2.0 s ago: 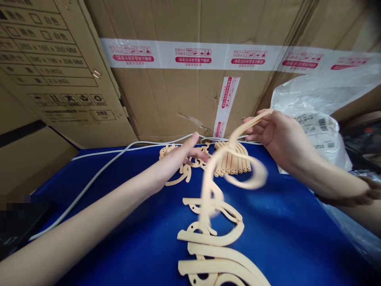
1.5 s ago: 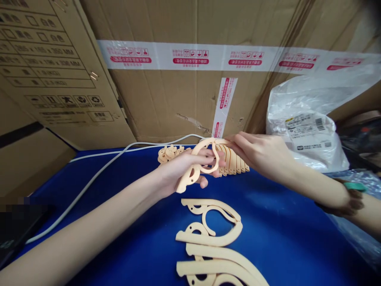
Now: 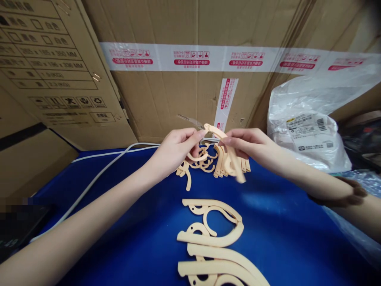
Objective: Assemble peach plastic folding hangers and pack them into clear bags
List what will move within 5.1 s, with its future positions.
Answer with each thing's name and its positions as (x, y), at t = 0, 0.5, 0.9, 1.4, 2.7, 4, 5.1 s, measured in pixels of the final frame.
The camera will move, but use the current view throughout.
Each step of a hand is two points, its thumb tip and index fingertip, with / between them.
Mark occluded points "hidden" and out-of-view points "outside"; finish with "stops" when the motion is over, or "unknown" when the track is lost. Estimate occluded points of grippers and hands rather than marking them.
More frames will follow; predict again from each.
peach folding hanger: (218, 143) (218, 145) (217, 146) (268, 172) (213, 157) hidden hidden
peach folding hanger: (217, 221) (217, 221) (217, 221) (217, 221) (217, 221) (217, 221) (228, 166)
left hand: (208, 132)/(199, 151) (208, 143)/(194, 158) (206, 144)/(192, 160) (206, 142)/(197, 156) (201, 144)/(198, 157) (183, 169)/(187, 150) (195, 127)/(197, 142)
right hand: (220, 140)/(224, 152) (226, 147)/(221, 144) (227, 145)/(220, 146) (227, 131)/(221, 138) (214, 150)/(221, 162) (246, 161)/(237, 158) (215, 137)/(216, 136)

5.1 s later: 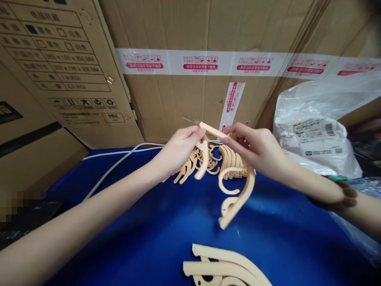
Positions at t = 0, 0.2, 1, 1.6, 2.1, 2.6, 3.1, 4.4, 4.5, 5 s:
peach folding hanger: (237, 168) (265, 180) (217, 154) (211, 161) (201, 170) (201, 177) (204, 176) (273, 183) (269, 183) (223, 137)
left hand: (204, 129)/(205, 144) (205, 137)/(200, 148) (206, 148)/(210, 161) (223, 162)/(232, 164) (215, 156)/(212, 170) (228, 161)/(212, 165) (220, 150)/(210, 167) (218, 146)/(208, 154) (220, 143)/(210, 151) (215, 138)/(218, 146)
right hand: (223, 140)/(223, 138) (223, 145)/(229, 159) (248, 133)/(252, 130) (237, 157)/(230, 153) (247, 141)/(250, 148) (245, 145)/(244, 146) (246, 146)/(246, 144) (248, 133)/(239, 131) (255, 132)/(250, 127) (233, 139)/(233, 139)

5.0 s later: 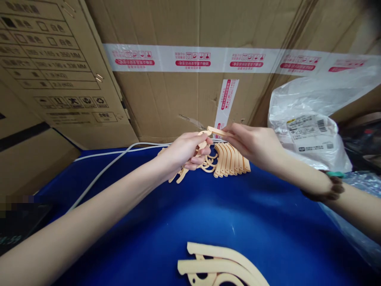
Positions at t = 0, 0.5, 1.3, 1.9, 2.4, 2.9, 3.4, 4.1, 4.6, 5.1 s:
peach folding hanger: (220, 269) (220, 269) (219, 265) (226, 262) (242, 229) (273, 186) (212, 161) (204, 177) (211, 165) (201, 169)
left hand: (207, 136)/(210, 143) (191, 141)/(192, 154) (199, 284)/(196, 257) (197, 255)/(194, 267) (213, 180)/(211, 185) (190, 148)/(188, 159) (208, 160)/(207, 168) (219, 168)/(225, 168) (218, 166)/(212, 173) (217, 141)/(207, 155)
right hand: (226, 136)/(226, 136) (224, 131)/(221, 143) (228, 160)/(222, 162) (230, 162)/(221, 162) (215, 189)/(210, 185) (222, 153)/(225, 165) (241, 132)/(245, 129) (225, 158)/(225, 155) (228, 138)/(229, 144) (227, 143)/(226, 140)

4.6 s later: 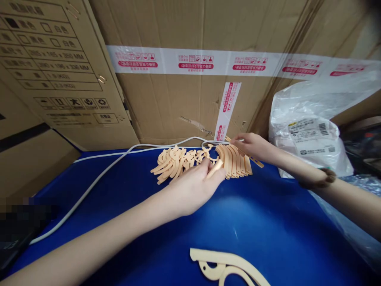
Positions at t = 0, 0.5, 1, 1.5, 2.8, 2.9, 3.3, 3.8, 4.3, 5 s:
peach folding hanger: (214, 168) (204, 172) (210, 166) (235, 150) (221, 165) (221, 164) (241, 133) hidden hidden hidden
left hand: (222, 170)/(216, 177) (221, 145)/(210, 158) (214, 141)/(210, 154) (217, 144)/(207, 153) (221, 161)/(226, 171) (221, 161)/(224, 173) (184, 145)/(184, 153) (212, 153)/(211, 151) (213, 151)/(214, 152) (219, 186)/(222, 163)
right hand: (231, 140)/(231, 146) (229, 145)/(228, 143) (225, 144)/(220, 149) (232, 144)/(234, 147) (237, 162)/(230, 163) (238, 164)/(227, 165) (242, 135)/(239, 139) (240, 166)/(234, 165) (242, 168)/(233, 166) (247, 162)/(243, 151)

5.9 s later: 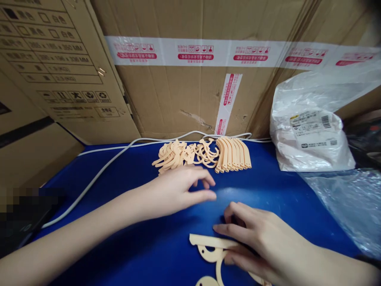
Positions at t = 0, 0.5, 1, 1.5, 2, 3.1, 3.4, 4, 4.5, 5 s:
peach folding hanger: (225, 257) (232, 206) (254, 198) (279, 174) (206, 149) (210, 156) (198, 169) (215, 164) (227, 146) (233, 148)
left hand: (216, 198)/(214, 190) (207, 181)/(208, 184) (201, 146)/(197, 164) (192, 135)/(188, 136) (222, 161)/(226, 150) (218, 151)/(213, 171) (212, 147)/(210, 164) (217, 144)/(214, 153) (216, 133)/(210, 153) (213, 140)/(208, 150)
right hand: (228, 255)/(219, 240) (221, 188)/(224, 181) (218, 159)/(212, 160) (232, 132)/(220, 134) (243, 145)/(243, 140) (237, 137)/(236, 141) (234, 140)/(231, 137) (225, 140)/(226, 152) (231, 138)/(232, 139) (234, 141)/(235, 149)

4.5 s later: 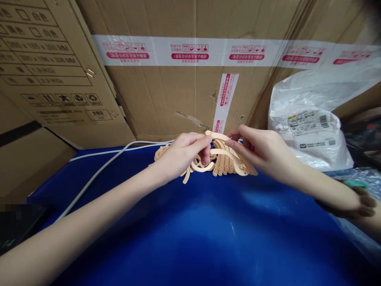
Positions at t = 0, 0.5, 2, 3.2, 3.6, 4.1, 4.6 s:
peach folding hanger: (225, 149) (231, 151) (231, 143) hidden hidden hidden hidden
left hand: (212, 137)/(207, 158) (209, 144)/(205, 154) (202, 133)/(201, 148) (213, 184)/(213, 177) (218, 223)/(218, 212) (209, 249)/(205, 209) (206, 247)/(202, 208)
right hand: (229, 142)/(229, 143) (232, 145)/(233, 153) (225, 134)/(223, 143) (248, 157)/(237, 150) (251, 169)/(237, 155) (215, 245)/(202, 213) (214, 247)/(202, 213)

